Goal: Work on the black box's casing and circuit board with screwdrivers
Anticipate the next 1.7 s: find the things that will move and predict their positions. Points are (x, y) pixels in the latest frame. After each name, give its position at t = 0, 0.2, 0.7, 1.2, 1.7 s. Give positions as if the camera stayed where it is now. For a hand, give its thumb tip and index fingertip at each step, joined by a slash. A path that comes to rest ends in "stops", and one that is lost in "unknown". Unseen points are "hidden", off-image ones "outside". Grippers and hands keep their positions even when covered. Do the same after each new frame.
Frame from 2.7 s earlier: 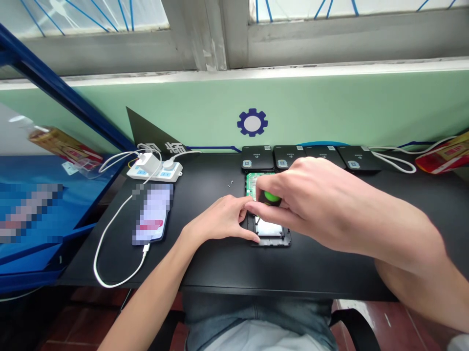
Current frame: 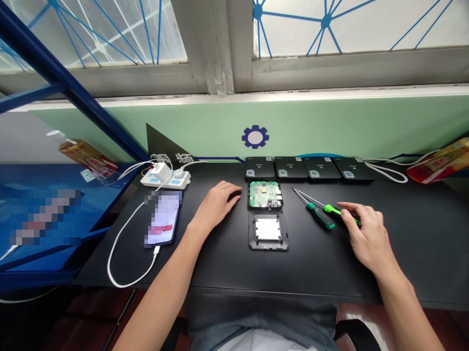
left hand: (238, 196)/(243, 192) (234, 189)/(232, 188) (237, 186)/(230, 190) (225, 194)/(230, 192) (230, 189)/(230, 193)

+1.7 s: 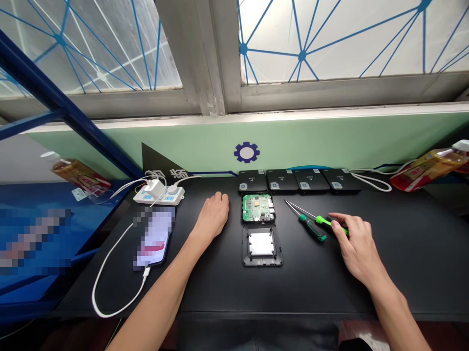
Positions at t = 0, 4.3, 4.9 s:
left hand: (224, 204)/(224, 207) (310, 339)/(301, 330) (228, 205)/(226, 209)
right hand: (333, 223)/(328, 218) (289, 295)/(288, 318) (295, 286)/(297, 311)

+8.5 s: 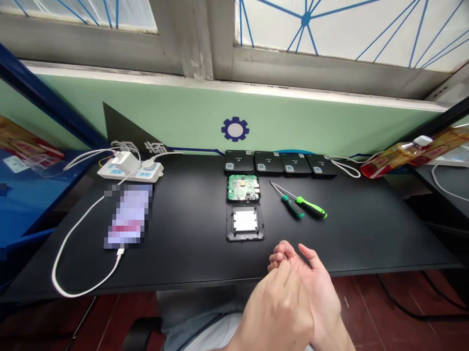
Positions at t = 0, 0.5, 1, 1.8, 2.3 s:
left hand: (293, 288)/(298, 294) (292, 279)/(297, 263) (292, 271)/(297, 265) (282, 266)/(291, 254) (219, 194)/(224, 199)

